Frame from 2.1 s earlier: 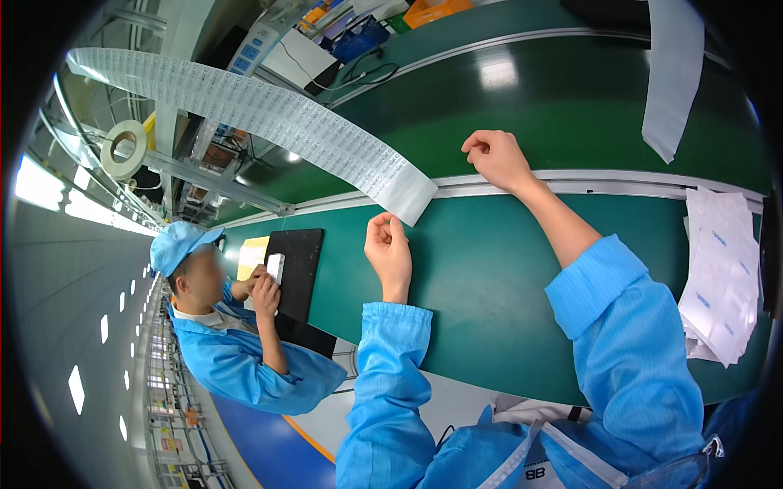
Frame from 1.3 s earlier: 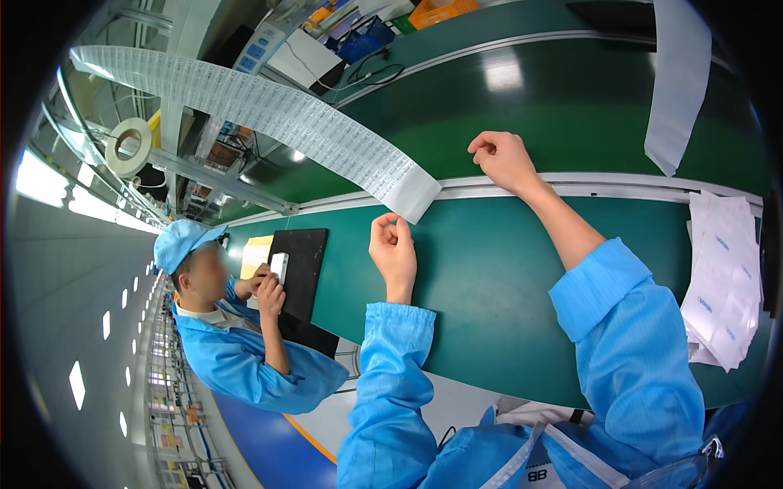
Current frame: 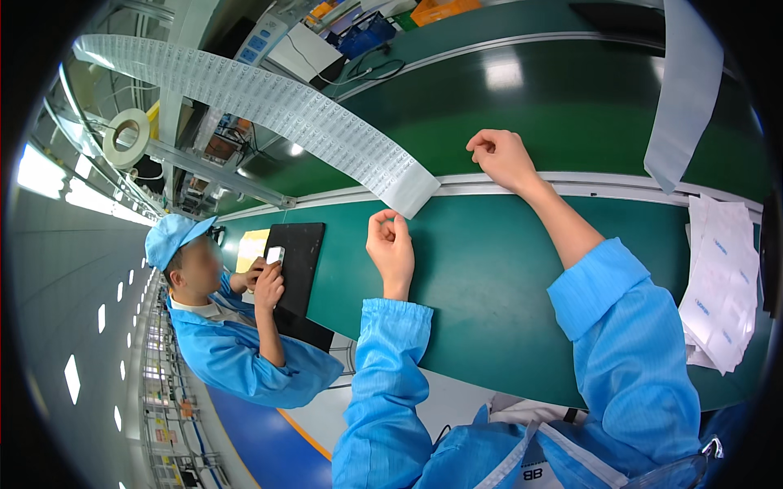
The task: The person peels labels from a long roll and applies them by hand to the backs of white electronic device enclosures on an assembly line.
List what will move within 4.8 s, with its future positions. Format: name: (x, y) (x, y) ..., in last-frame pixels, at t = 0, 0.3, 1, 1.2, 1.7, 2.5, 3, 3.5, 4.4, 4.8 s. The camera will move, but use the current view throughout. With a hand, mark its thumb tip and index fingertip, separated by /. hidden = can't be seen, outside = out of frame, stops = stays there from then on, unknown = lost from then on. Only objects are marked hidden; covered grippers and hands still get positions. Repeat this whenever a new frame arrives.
right hand: (481, 149)/(472, 148) (480, 149)/(471, 149) (480, 149)/(471, 149) (481, 149)/(472, 149) (482, 148)/(473, 148) (480, 147)/(473, 149) (483, 148)/(474, 149) (484, 148)/(475, 149) (478, 147)/(469, 148) (467, 142)/(452, 156)

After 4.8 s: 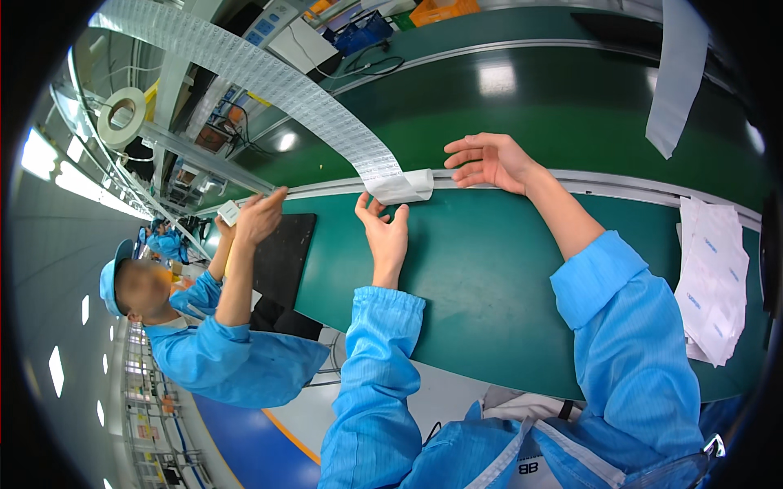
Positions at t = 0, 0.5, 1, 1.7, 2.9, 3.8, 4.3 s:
long strip of printed labels: (291, 92) (295, 107) (314, 103) (329, 99) (330, 103) (334, 112) (298, 136)
left hand: (402, 206)/(367, 193) (402, 206)/(372, 189) (425, 201)/(410, 184) (426, 201)/(416, 187) (427, 204)/(417, 187) (399, 196)/(401, 184) (427, 206)/(419, 188)
right hand: (467, 136)/(452, 149) (436, 172)/(420, 175) (459, 181)/(439, 176) (464, 153)/(449, 154) (491, 129)/(477, 120) (448, 187)/(434, 185) (451, 184)/(436, 182)

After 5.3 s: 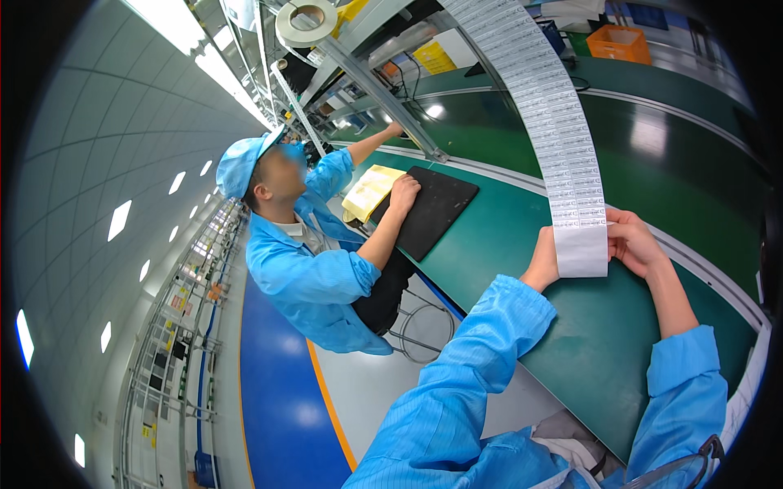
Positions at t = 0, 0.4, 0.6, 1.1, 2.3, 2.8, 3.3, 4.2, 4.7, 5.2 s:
long strip of printed labels: (554, 116) (533, 115) (530, 114) (511, 112) (510, 109) (547, 91) (530, 90) (515, 97) (505, 91) (516, 90)
left hand: (593, 239)/(594, 221) (577, 235)/(575, 222) (574, 237)/(571, 223) (584, 232)/(584, 215) (560, 215)/(571, 212) (561, 236)/(568, 210) (573, 233)/(558, 200) (566, 227)/(565, 216) (562, 226)/(551, 192) (551, 218)/(551, 204)
right hand: (603, 225)/(588, 218) (596, 240)/(580, 230) (595, 247)/(580, 238) (606, 230)/(590, 204) (596, 256)/(574, 214) (599, 236)/(595, 193) (605, 223)/(608, 174) (613, 246)/(593, 186) (602, 232)/(598, 185) (616, 219)/(617, 178)

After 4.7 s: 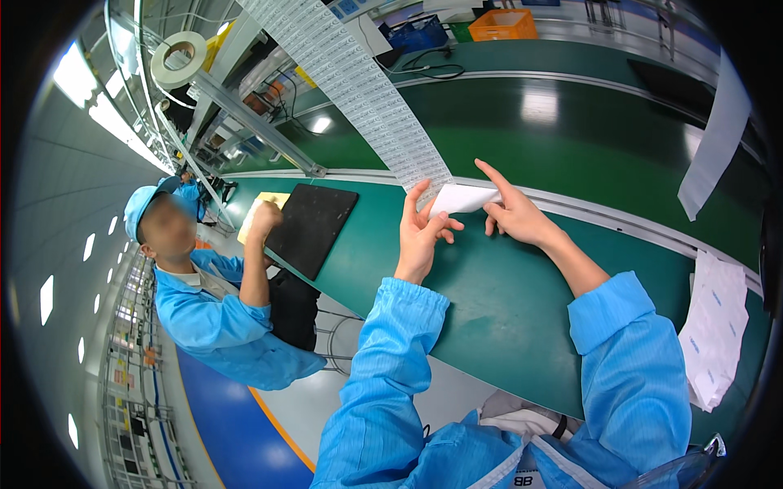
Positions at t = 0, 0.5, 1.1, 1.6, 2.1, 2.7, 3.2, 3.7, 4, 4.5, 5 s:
long strip of printed labels: (367, 93) (379, 90) (401, 88) (385, 90) (380, 98) (377, 100) (390, 108) (387, 108) (403, 105) (396, 106) (387, 102)
left hand: (445, 213)/(429, 182) (433, 208)/(432, 194) (439, 204)/(449, 206) (434, 202)/(451, 210) (425, 201)/(441, 200) (425, 200)/(434, 188) (412, 200)/(424, 188) (412, 200)/(422, 189) (433, 201)/(455, 204) (457, 210)/(469, 224) (459, 208)/(464, 228)
right hand: (490, 209)/(478, 164) (503, 193)/(498, 153) (495, 198)/(487, 164) (498, 202)/(479, 168) (494, 233)/(467, 190) (492, 235)/(465, 190) (486, 240)/(446, 220) (480, 238)/(448, 227) (481, 215)/(459, 203) (489, 204)/(467, 184) (499, 222)/(467, 178)

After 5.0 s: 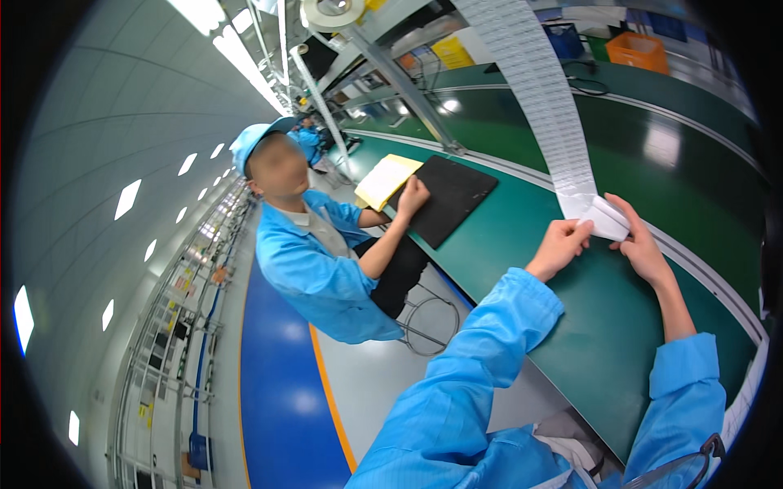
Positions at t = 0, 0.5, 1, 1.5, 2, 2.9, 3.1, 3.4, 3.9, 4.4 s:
long strip of printed labels: (546, 100) (536, 91) (536, 82) (538, 76) (553, 78) (546, 78) stops
left hand: (590, 222)/(588, 243) (588, 218)/(586, 240) (578, 215)/(591, 216) (582, 221)/(588, 204) (581, 222)/(574, 192) (567, 212)/(565, 192) (567, 213)/(565, 193) (564, 212)/(562, 193) stops
right hand: (621, 247)/(604, 196) (634, 239)/(611, 192) (615, 237)/(616, 183) (620, 225)/(625, 179) (624, 218)/(616, 189) (625, 217)/(614, 202) stops

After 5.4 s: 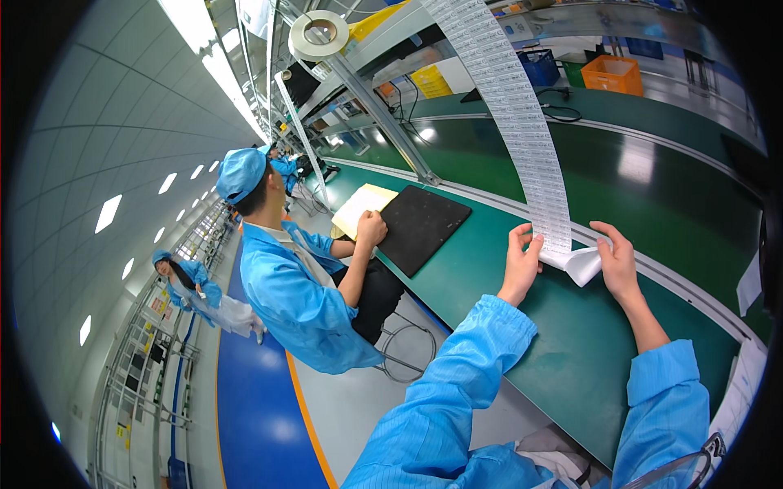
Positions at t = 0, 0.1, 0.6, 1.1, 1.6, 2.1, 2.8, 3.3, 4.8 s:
long strip of printed labels: (520, 119) (522, 118) (524, 117) (510, 116) (512, 116) (499, 115) (435, 104) (444, 103) (456, 113)
left hand: (537, 235)/(532, 227) (538, 235)/(531, 227) (534, 241)/(529, 234) (552, 248)/(548, 240) (567, 264)/(567, 247) (559, 265)/(557, 231) (520, 256)/(528, 245) (524, 258)/(528, 250) (568, 259)/(571, 244)
right hand: (600, 239)/(592, 225) (601, 237)/(593, 222) (595, 242)/(586, 232) (594, 244)/(586, 233) (595, 245)/(595, 220) (604, 233)/(591, 217) (639, 213)/(614, 209) (648, 215)/(629, 211) (606, 248)/(579, 242)

